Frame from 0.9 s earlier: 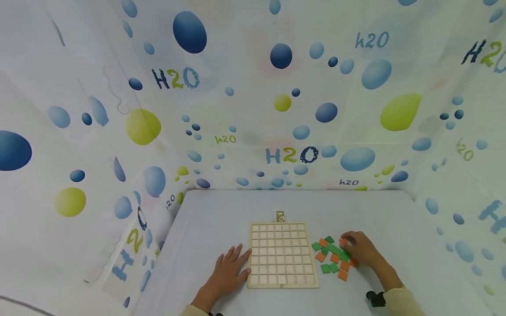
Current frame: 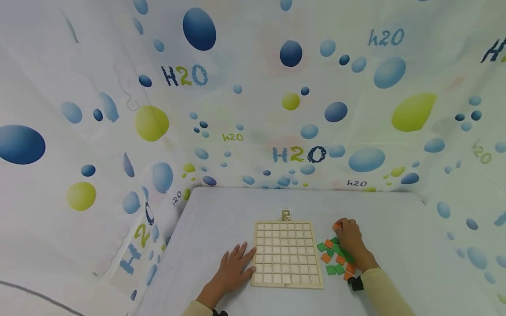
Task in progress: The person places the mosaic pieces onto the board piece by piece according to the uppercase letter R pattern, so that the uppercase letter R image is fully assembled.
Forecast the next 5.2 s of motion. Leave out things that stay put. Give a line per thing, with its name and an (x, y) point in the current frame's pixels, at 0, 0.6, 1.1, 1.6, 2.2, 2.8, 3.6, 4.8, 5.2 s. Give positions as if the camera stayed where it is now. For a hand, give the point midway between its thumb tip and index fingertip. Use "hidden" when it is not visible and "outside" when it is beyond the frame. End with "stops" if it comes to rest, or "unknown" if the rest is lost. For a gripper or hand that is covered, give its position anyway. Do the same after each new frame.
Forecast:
orange square tile: (336, 227) (299, 224) (275, 231) stops
green square tile: (322, 247) (322, 247) (322, 247) (322, 247) (322, 246) (323, 245) (323, 237) (290, 232) (284, 233)
right hand: (331, 226) (295, 223) (268, 232) (269, 235) (295, 239) (314, 245) (315, 237) (282, 231) (276, 234)

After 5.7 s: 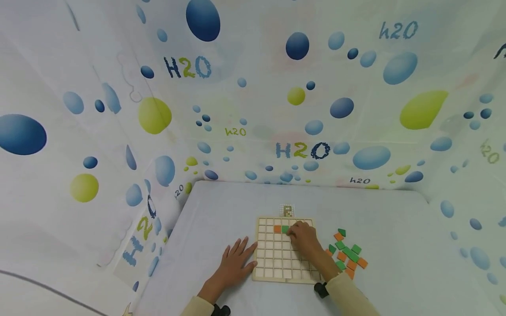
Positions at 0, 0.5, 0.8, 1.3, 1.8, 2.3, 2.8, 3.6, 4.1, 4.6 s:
orange square tile: (338, 236) (339, 235) (339, 235) (333, 233) (322, 226) (316, 223) (295, 227) stops
right hand: (282, 235) (324, 234) (333, 236) (327, 232) (317, 226) (311, 223) (289, 227) (286, 232) (326, 225) (332, 230)

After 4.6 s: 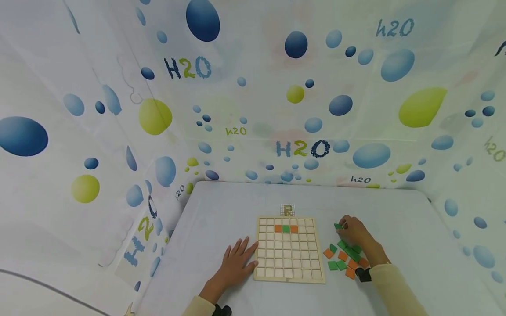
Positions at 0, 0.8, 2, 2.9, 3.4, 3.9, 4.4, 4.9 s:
green quarter-circle tile: (338, 226) (330, 226) (302, 229) stops
green square tile: (342, 245) (342, 245) (342, 245) (341, 240) (340, 238) (334, 234) (311, 229) (285, 233)
right hand: (334, 228) (322, 227) (295, 232) (331, 238) (332, 238) (327, 235) (304, 228) (277, 234)

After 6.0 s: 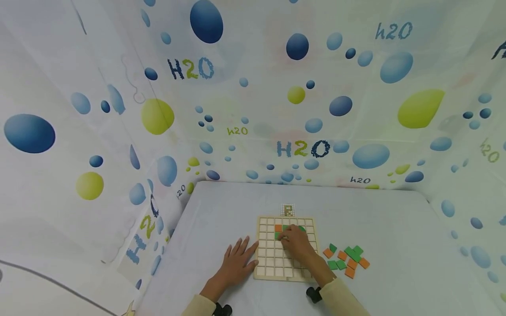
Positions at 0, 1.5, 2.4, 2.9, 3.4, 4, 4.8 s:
green square tile: (349, 251) (349, 241) (341, 236) (335, 234) (319, 231) (303, 236) (303, 236)
right hand: (274, 240) (335, 241) (333, 236) (328, 233) (311, 231) (296, 237) (301, 240)

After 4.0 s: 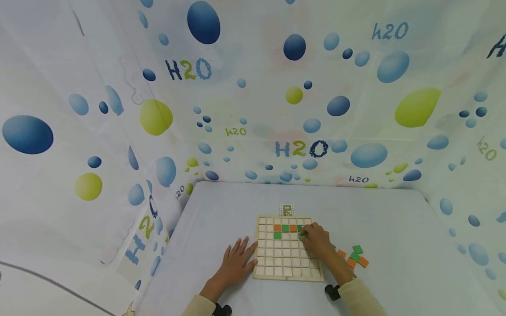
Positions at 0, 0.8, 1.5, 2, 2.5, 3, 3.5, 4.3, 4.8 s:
orange square tile: (342, 254) (342, 254) (344, 251) (345, 249) (339, 240) (326, 230) (296, 234) (278, 241) (278, 244)
right hand: (295, 237) (300, 240) (334, 248) (339, 250) (333, 240) (320, 229) (289, 235) (271, 246) (279, 246)

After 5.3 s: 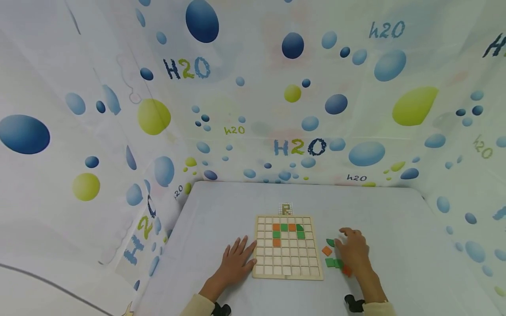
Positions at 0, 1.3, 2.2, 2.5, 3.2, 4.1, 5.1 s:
green square tile: hidden (341, 235) (302, 233) (291, 240) (285, 243) stops
orange square tile: (363, 261) (363, 261) (363, 261) (363, 261) (363, 261) (362, 260) (349, 240)
right hand: (331, 236) (333, 235) (294, 232) (283, 240) (279, 247) (354, 257) (344, 240)

